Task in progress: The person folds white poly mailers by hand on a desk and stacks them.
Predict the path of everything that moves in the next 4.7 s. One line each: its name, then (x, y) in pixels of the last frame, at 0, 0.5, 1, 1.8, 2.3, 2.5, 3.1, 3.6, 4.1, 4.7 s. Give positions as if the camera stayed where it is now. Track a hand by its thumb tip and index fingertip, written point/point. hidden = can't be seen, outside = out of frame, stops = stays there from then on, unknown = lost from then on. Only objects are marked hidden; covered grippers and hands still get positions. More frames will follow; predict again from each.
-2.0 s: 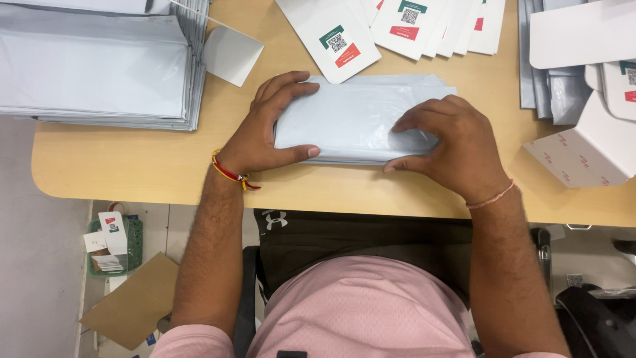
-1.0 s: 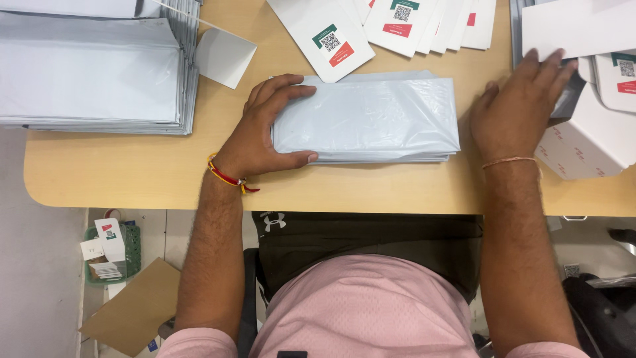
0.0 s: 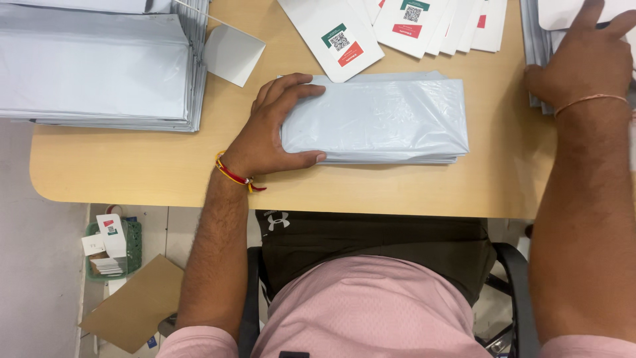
stack of folded white poly mailers: (374, 118) (370, 119) (363, 119) (375, 117) (371, 122) (370, 120) (372, 122) (374, 153) (366, 160) (371, 170)
loose pile of white poly mailers: (547, 48) (546, 53) (556, 15) outside (370, 1) (355, 4) (367, 35) stops
small bunch of folded poly mailers: hidden hidden hidden hidden hidden (360, 14) (373, 23) (375, 118) (368, 121) (370, 126)
plain white folded card: (576, 12) (578, 18) outside outside (591, 4) stops
left hand: (320, 161)/(320, 94) (317, 159)/(317, 93) (317, 160)/(316, 92) (314, 163)/(316, 96) (314, 164)/(315, 95) (316, 161)/(316, 95) (320, 163)/(321, 95) (326, 165)/(283, 57) (320, 182)/(314, 91) (317, 179)/(309, 84)
right hand: (537, 80)/(601, 15) (540, 101)/(565, 35) (567, 50)/(595, 16) outside (433, 13)/outside (404, 85)/(408, 6) (434, 44)/(423, 7) (455, 101)/(425, 94) (392, 177)/(406, 115) (403, 183)/(413, 86)

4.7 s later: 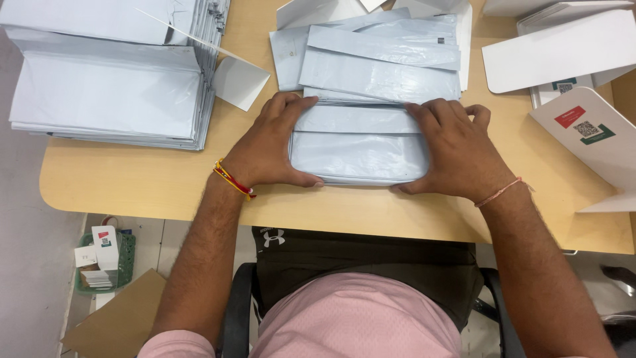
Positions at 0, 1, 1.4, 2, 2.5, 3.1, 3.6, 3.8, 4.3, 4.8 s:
stack of folded white poly mailers: (366, 182) (362, 184) (295, 179) (295, 179) (295, 179) (295, 179) (310, 162) (314, 149) (306, 144) (348, 153)
small bunch of folded poly mailers: (368, 142) (363, 137) (229, 120) (114, 101) (124, 98) (96, 88) (112, 85) stops
left hand: (317, 191)/(312, 102) (301, 181)/(327, 94) (187, 165)/(183, 88) (67, 152)/(45, 51) (89, 161)/(34, 52) (50, 104)/outside (255, 188)/(226, 150) (275, 187)/(246, 140) (332, 184)/(310, 133) (268, 147)/(229, 116)
right hand: (399, 197)/(409, 108) (417, 187)/(396, 93) (313, 166)/(269, 67) (185, 150)/(132, 70) (170, 145)/(159, 73) (175, 149)/(177, 69) (322, 202)/(287, 130) (333, 192)/(298, 114) (353, 194)/(332, 87) (450, 145)/(502, 111)

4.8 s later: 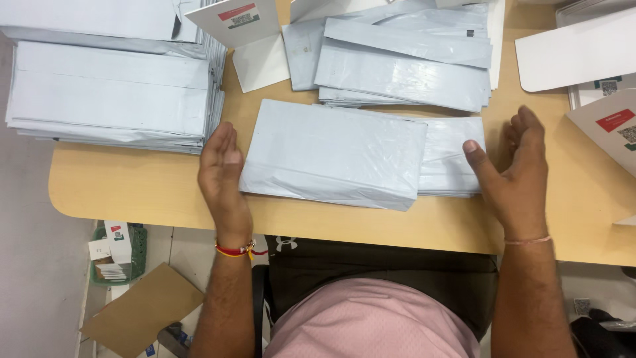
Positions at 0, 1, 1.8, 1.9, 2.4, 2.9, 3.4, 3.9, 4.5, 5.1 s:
stack of folded white poly mailers: (353, 154) (381, 162) (386, 144) (385, 144) (387, 149) (276, 174) (59, 110) (64, 95) (57, 82) (78, 86)
left hand: (268, 151)/(226, 117) (323, 183)/(285, 113) (329, 140)/(302, 114) (325, 148)/(299, 119) (316, 146)/(299, 122) (156, 224)/(145, 126) outside outside outside (322, 111)/(304, 70)
right hand: (461, 145)/(517, 107) (411, 195)/(457, 136) (429, 156)/(450, 136) (429, 162)/(448, 144) (429, 159)/(449, 148) (364, 169)/(372, 168) (174, 88)/(182, 95) (187, 97)/(117, 73) (178, 158)/(138, 107) (373, 118)/(412, 17)

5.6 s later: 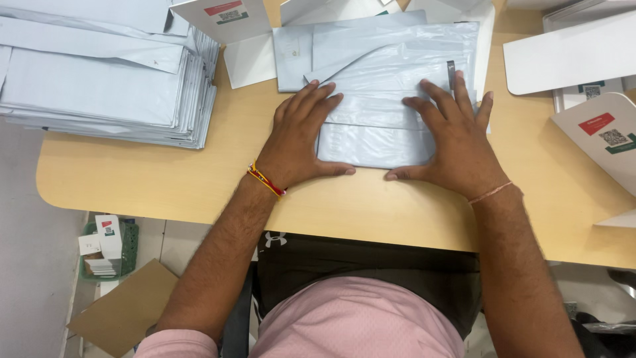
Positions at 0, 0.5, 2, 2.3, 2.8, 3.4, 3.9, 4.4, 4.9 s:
loose pile of white poly mailers: (388, 80) (395, 65) stops
small bunch of folded poly mailers: (383, 134) (394, 152) (397, 125) (400, 135) (398, 130) (398, 124) (389, 105) (391, 110) (393, 114)
left hand: (352, 175)/(339, 97) (351, 181)/(331, 117) (335, 132)/(322, 100) (341, 133)/(327, 121) (337, 137)/(326, 125) (323, 132)/(321, 107) (336, 114)/(305, 85) (336, 118)/(312, 90) (338, 126)/(311, 92)
right hand: (389, 186)/(410, 106) (386, 202)/(403, 123) (440, 141)/(470, 132) (435, 159)/(450, 151) (434, 152)/(444, 149) (435, 144)/(450, 136) (425, 99)/(466, 74) (430, 110)/(460, 85) (434, 118)/(471, 85)

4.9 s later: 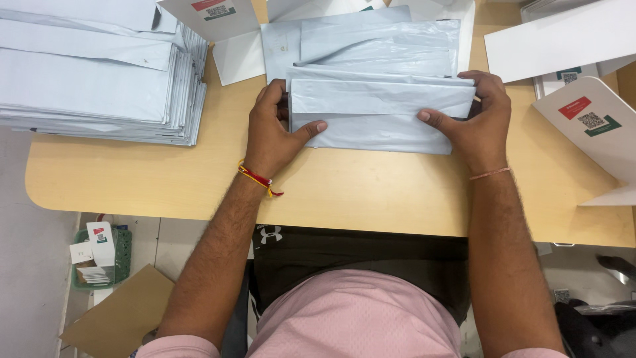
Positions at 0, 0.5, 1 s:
small bunch of folded poly mailers: (380, 111) (384, 118) (382, 126)
left hand: (325, 125)/(298, 92) (325, 147)/(292, 63) (323, 127)/(312, 116)
right hand: (420, 114)/(455, 81) (419, 144)/(433, 124) (426, 148)/(442, 123)

